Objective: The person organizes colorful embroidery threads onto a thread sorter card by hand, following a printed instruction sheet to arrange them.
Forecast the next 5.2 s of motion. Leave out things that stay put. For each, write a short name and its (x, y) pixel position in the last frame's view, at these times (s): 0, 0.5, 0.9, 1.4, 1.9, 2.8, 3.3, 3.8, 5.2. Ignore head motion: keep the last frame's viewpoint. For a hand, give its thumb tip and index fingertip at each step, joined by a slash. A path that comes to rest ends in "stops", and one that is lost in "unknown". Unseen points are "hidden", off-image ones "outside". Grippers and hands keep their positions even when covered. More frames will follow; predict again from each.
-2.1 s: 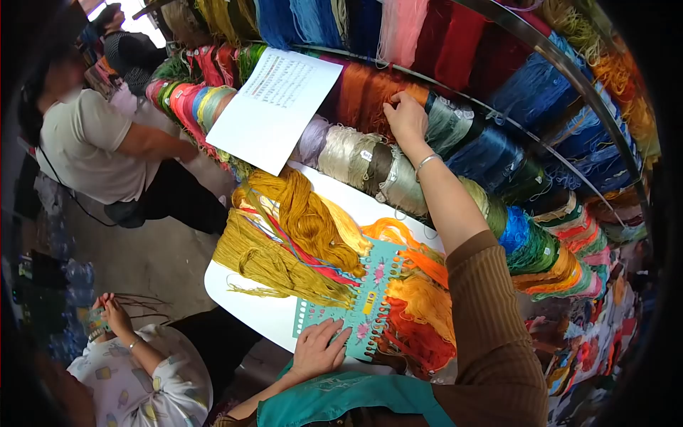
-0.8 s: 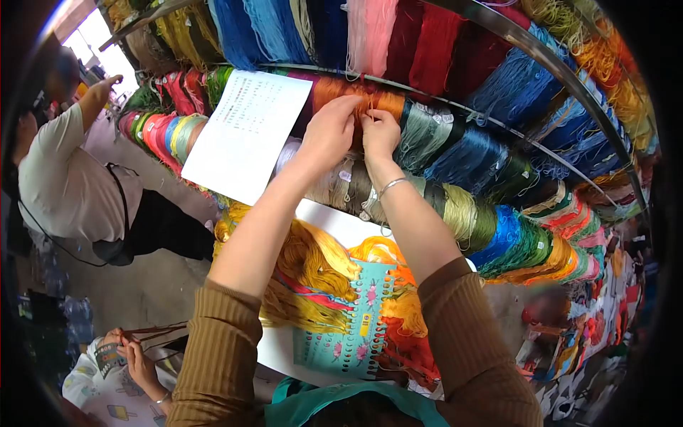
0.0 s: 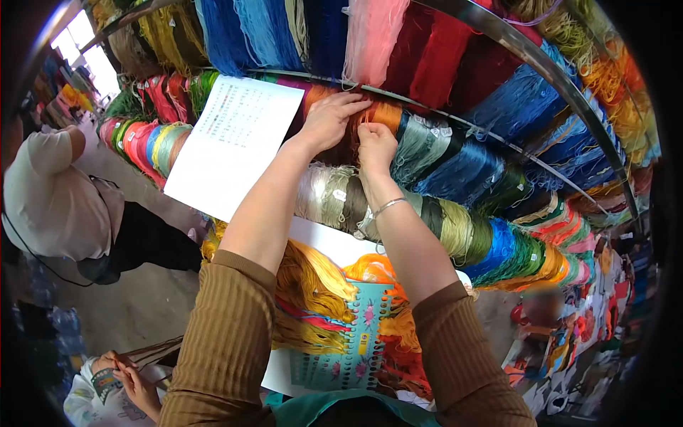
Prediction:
left hand: (348, 115)/(366, 101) (347, 115)/(365, 102) (346, 116)/(366, 102) (347, 115)/(366, 102) (347, 114)/(366, 102) (344, 116)/(365, 101) (350, 116)/(366, 103) (346, 106)/(345, 104) (350, 132)/(342, 131)

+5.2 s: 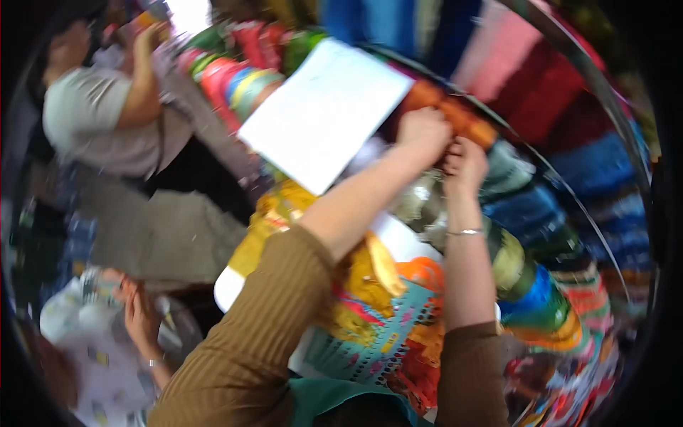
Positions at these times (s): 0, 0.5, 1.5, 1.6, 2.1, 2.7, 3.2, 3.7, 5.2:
printed instruction sheet: (324, 113) (324, 113) (324, 113) (324, 113) (324, 113) (324, 113) (324, 113) (324, 113) (350, 112)
orange thread strand: hidden (453, 139) (462, 143) (461, 141) (254, 268) (74, 347) (73, 359) hidden hidden
left hand: (444, 137)/(437, 133) (454, 134)/(470, 105) (454, 127)/(452, 107) (460, 134)/(474, 102) (457, 155)/(475, 113) (384, 251)/(389, 246) (393, 387)/(391, 384) (274, 410)/(300, 399) (261, 132)/(266, 128)
right hand: (462, 139)/(459, 140) (459, 139)/(456, 139) (470, 143)/(467, 143) (464, 141)/(462, 143) (150, 372)/(155, 368) (42, 330)/(48, 317) (66, 357)/(61, 340) (337, 361)/(337, 342) (325, 326)/(334, 310)

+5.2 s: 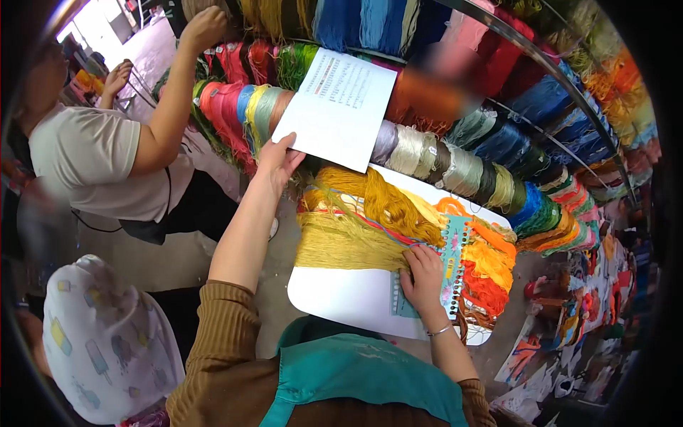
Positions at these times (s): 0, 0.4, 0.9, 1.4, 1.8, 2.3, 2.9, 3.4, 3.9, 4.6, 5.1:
printed instruction sheet: (336, 108) (339, 131) (343, 142) (346, 147) stops
left hand: (293, 133)/(291, 132) (312, 166)/(309, 159) (305, 173)/(305, 167) (303, 173)/(304, 170) (303, 175)/(305, 172) (303, 175)/(304, 172) (301, 178)/(303, 175) (302, 182)/(304, 179) (304, 184)/(304, 181) (304, 186)/(306, 183) (298, 188)/(300, 184)
right hand: (404, 273)/(408, 255) (407, 274)/(411, 257) (419, 238)/(419, 230) (387, 157)/(385, 158) (388, 151)/(388, 153) (386, 152)/(387, 154) (385, 156)/(387, 157) (384, 160)/(387, 163) (384, 165)/(386, 168) stops

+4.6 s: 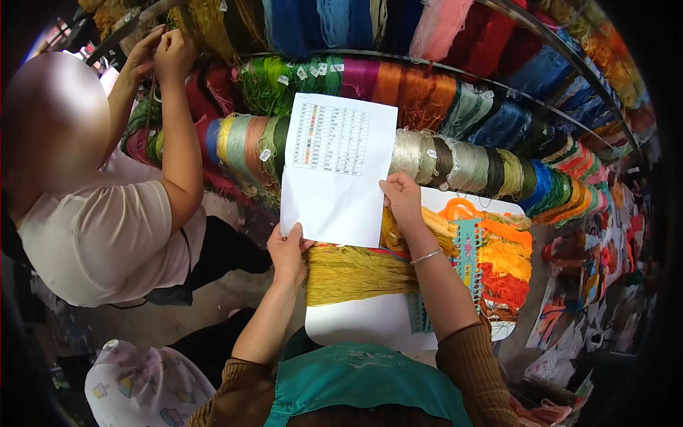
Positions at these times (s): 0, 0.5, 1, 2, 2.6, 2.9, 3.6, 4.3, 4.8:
printed instruction sheet: (338, 170) (336, 169) (337, 169) (362, 114) (360, 118) stops
left hand: (298, 224)/(300, 219) (293, 227)/(293, 222) (290, 203)/(288, 195) (307, 147)/(299, 130) (307, 146)/(291, 125) (289, 178)/(273, 157) (325, 266)/(308, 240) stops
right hand: (381, 183)/(383, 186) (380, 183)/(383, 186) (380, 183)/(383, 185) (412, 118)/(413, 121) (415, 132)/(424, 119) (401, 205)/(402, 197) (370, 265)/(369, 261) stops

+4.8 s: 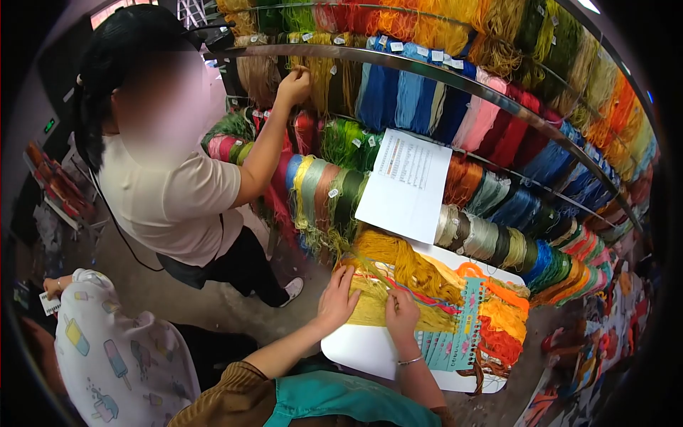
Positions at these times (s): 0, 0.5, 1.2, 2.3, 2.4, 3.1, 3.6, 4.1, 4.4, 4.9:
olive-gold thread strand: hidden hidden hidden (296, 107) (295, 110) (280, 225) (265, 300) (191, 138) (172, 149) (149, 212)
left hand: (358, 292)/(350, 268) (358, 292)/(350, 268) (319, 169)/(317, 161) (300, 114)/(303, 113) (297, 117)/(303, 117) (276, 277)/(280, 277) (279, 289)/(280, 293) (192, 134)/(206, 124) (168, 152)/(184, 135) (147, 214)/(158, 201)

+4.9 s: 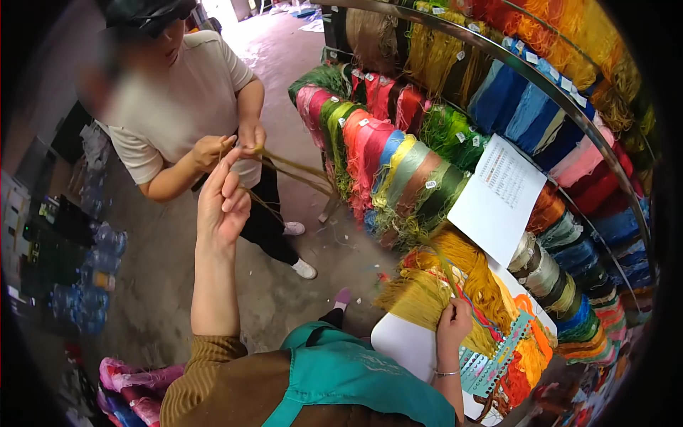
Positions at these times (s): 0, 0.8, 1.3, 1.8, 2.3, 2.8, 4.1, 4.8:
olive-gold thread strand: (225, 160) (225, 252) hidden hidden hidden hidden hidden hidden
left hand: (221, 162)/(238, 148) (268, 243)/(279, 240) (342, 192)/(349, 192) (393, 61)/(399, 60) (414, 17)/(422, 1) (410, 14)/(420, 2) (411, 20)/(426, 6) (413, 19)/(426, 5)
right hand: (453, 306)/(453, 302) (453, 307)/(454, 302) (454, 304)/(455, 301) (456, 301)/(454, 302) (407, 153)/(410, 142) (431, 72)/(436, 75) (422, 49)/(425, 50) (427, 53)/(426, 52)

